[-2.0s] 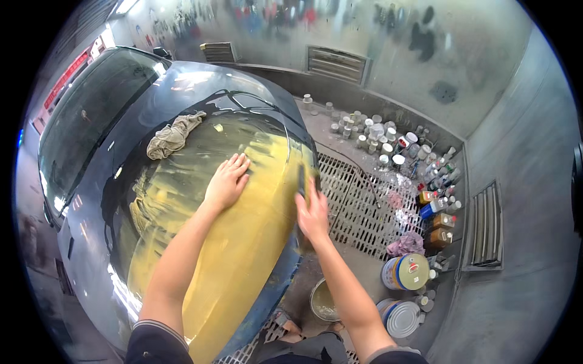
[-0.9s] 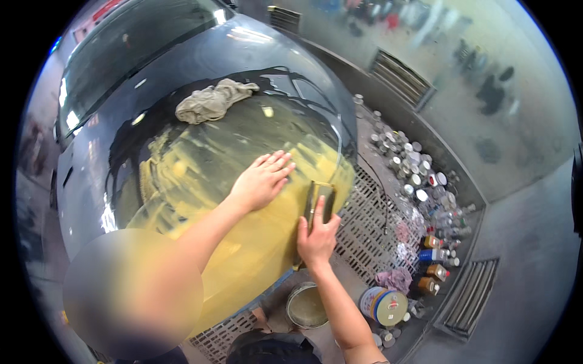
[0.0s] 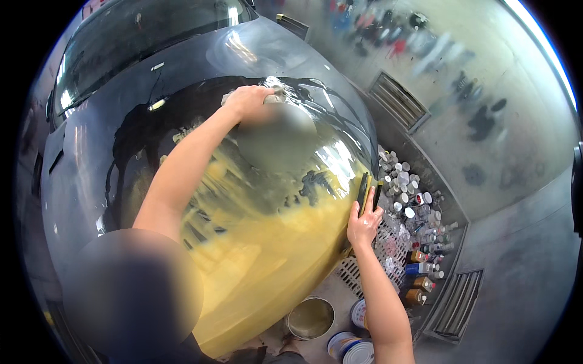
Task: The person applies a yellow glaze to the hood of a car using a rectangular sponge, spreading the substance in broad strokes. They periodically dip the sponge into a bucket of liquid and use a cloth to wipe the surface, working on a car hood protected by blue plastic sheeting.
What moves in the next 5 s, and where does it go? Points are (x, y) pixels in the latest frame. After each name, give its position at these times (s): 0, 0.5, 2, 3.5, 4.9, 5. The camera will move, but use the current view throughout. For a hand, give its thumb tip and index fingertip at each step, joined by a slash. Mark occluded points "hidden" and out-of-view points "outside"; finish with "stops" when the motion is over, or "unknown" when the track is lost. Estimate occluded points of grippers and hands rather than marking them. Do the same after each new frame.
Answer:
rectangular sanding block: (364, 207) (342, 237) (342, 226) (338, 246) (334, 238) (302, 267)
crumpled gray cloth: (257, 95) (229, 121) (273, 118) (277, 117) (247, 188) (245, 190)
left hand: (273, 111)/(269, 100) (274, 145)/(275, 119) (284, 129)/(284, 115) (286, 128)/(287, 114) (255, 205)/(251, 199) (253, 209)/(248, 203)
right hand: (355, 205)/(374, 190) (332, 228)/(357, 215) (335, 215)/(358, 198) (326, 241)/(350, 224) (329, 228)/(354, 217) (291, 258)/(321, 241)

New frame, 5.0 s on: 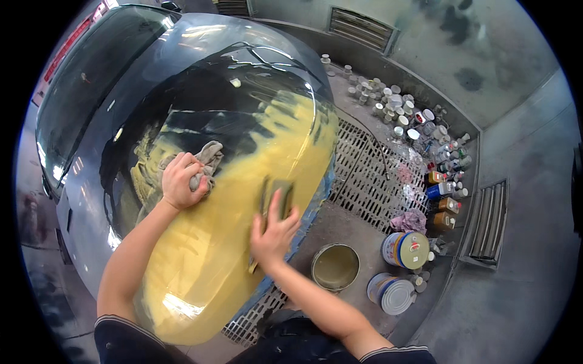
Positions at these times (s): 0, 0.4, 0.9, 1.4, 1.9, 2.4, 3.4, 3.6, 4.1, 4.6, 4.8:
rectangular sanding block: (272, 218) (311, 170) (306, 179) (303, 179) (311, 171) (324, 159) (323, 154) (311, 171) (310, 169) (323, 148) (303, 178)
right hand: (260, 212)/(281, 187) (302, 158)/(325, 143) (296, 168)/(319, 150) (292, 169)/(314, 148) (303, 159)/(326, 141) (313, 145)/(334, 130) (314, 142)/(335, 126) (297, 163)/(319, 143) (301, 156)/(323, 137) (314, 135)/(332, 119) (289, 179)/(302, 151)

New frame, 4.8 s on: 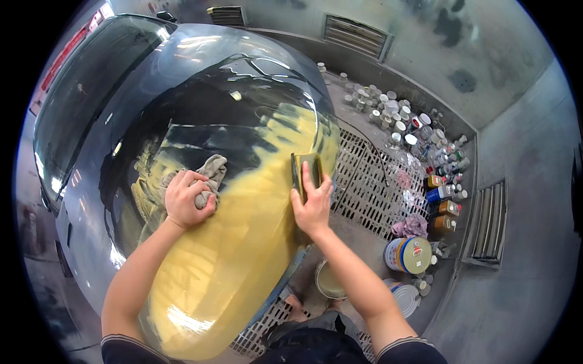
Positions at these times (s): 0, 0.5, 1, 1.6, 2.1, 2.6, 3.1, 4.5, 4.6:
rectangular sanding block: (307, 191) (288, 204) (294, 190) (287, 228) (303, 201) (323, 199) (330, 195) (396, 328) (396, 332)
crumpled gray cloth: (203, 180) (202, 178) (203, 179) (202, 179) (202, 178) (210, 173) (209, 174) (292, 234) (299, 237)
left hand: (211, 196)/(205, 194) (215, 194)/(208, 192) (212, 193)/(206, 191) (214, 195)/(209, 187) (222, 188)/(219, 184) (231, 180)/(227, 175) (226, 183)/(225, 176) (306, 249)/(313, 239) (311, 255)/(319, 243)
right hand: (294, 192)/(305, 164) (272, 207)/(286, 177) (289, 179)/(311, 157) (276, 223)/(295, 200) (295, 182)/(319, 164) (319, 182)/(342, 170) (329, 173)/(350, 166) (400, 321)/(403, 318) (398, 324)/(402, 322)

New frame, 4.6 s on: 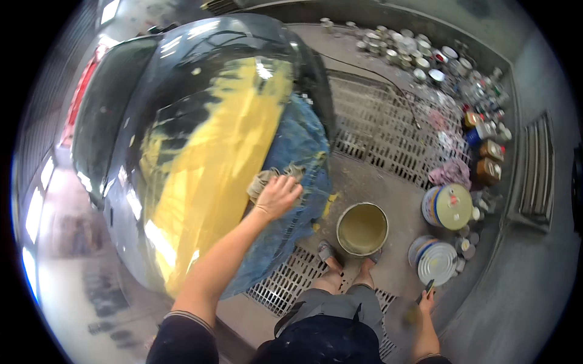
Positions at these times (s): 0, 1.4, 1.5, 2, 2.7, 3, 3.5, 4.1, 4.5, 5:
rectangular sanding block: (422, 300) (352, 349) (350, 348) (362, 342) (403, 315) (393, 301) (293, 211) (206, 229) (262, 150) (258, 171)
crumpled gray cloth: (274, 182) (347, 233) (347, 233) (351, 237) (311, 229) (140, 211) (160, 176) (165, 158) (167, 158) (169, 147)
left hand: (291, 201)/(296, 187) (347, 245)/(353, 235) (347, 243)/(351, 234) (345, 242)/(353, 235) (296, 244)/(300, 220) (137, 216)/(119, 193) (172, 189)/(161, 166) (174, 166)/(165, 154) (171, 165)/(162, 152) (176, 156)/(165, 143)
right hand: (424, 292)/(431, 289) (350, 341)/(357, 340) (349, 341)/(356, 341) (362, 332)/(369, 331) (404, 305)/(415, 298) (391, 290)/(405, 279) (281, 197)/(300, 176) (198, 225)/(203, 204) (246, 135)/(267, 114) (241, 159)/(264, 140)

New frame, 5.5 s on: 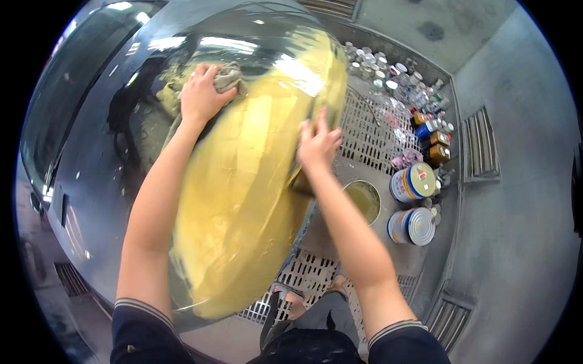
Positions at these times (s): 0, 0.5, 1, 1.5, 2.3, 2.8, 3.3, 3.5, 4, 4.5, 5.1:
rectangular sanding block: (314, 146) (310, 159) (306, 176) (322, 168) (287, 197) (272, 228) (277, 218) (308, 174) (294, 169) (274, 207) (306, 193)
crumpled gray cloth: (223, 80) (217, 83) (215, 81) (219, 78) (215, 84) (213, 87) (196, 83) (206, 79) (211, 84) (213, 92) (157, 190)
left hand: (227, 88)/(216, 70) (226, 89)/(215, 71) (225, 88)/(215, 70) (239, 84)/(225, 67) (230, 93)/(217, 74) (224, 91)/(214, 73) (208, 90)/(198, 73) (210, 84)/(200, 68) (217, 92)/(206, 71) (225, 109)/(218, 79) (169, 202)/(159, 194)
right hand: (300, 126)/(320, 111) (300, 137)/(321, 121) (298, 156)/(319, 136) (314, 151)/(334, 136) (278, 186)/(304, 162) (261, 215)/(286, 186) (268, 204)/(291, 178) (297, 160)/(322, 142) (277, 160)/(299, 131) (255, 199)/(282, 170) (293, 175)/(318, 157)

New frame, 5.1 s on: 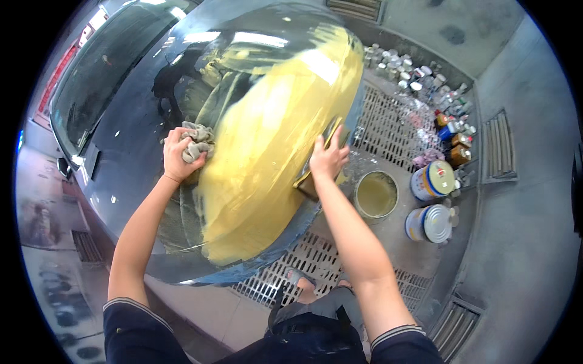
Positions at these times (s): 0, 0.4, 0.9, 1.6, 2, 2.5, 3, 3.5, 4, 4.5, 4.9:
rectangular sanding block: (322, 159) (249, 209) (253, 219) (205, 260) (225, 243) (233, 237) (308, 154) (286, 143) (233, 118) stops
crumpled gray cloth: (194, 142) (190, 144) (201, 137) (200, 138) (201, 136) (200, 137) (195, 141) (202, 177) (207, 176) (216, 180) (214, 150)
left hand: (202, 153)/(195, 145) (198, 154)/(190, 145) (215, 145)/(202, 134) (212, 145)/(201, 132) (214, 143)/(202, 129) (212, 147)/(200, 132) (210, 152)/(191, 117) (219, 189)/(200, 160) (226, 187)/(202, 159) (234, 205)/(225, 182) (198, 165)/(206, 162)
right hand: (311, 142)/(333, 129) (235, 213)/(245, 186) (257, 196)/(277, 175) (216, 241)/(220, 223) (231, 226)/(232, 205) (241, 223)/(251, 201) (299, 139)/(321, 118) (272, 143)/(301, 115) (240, 191)/(239, 143) (239, 208)/(229, 173) (223, 162)/(218, 142)

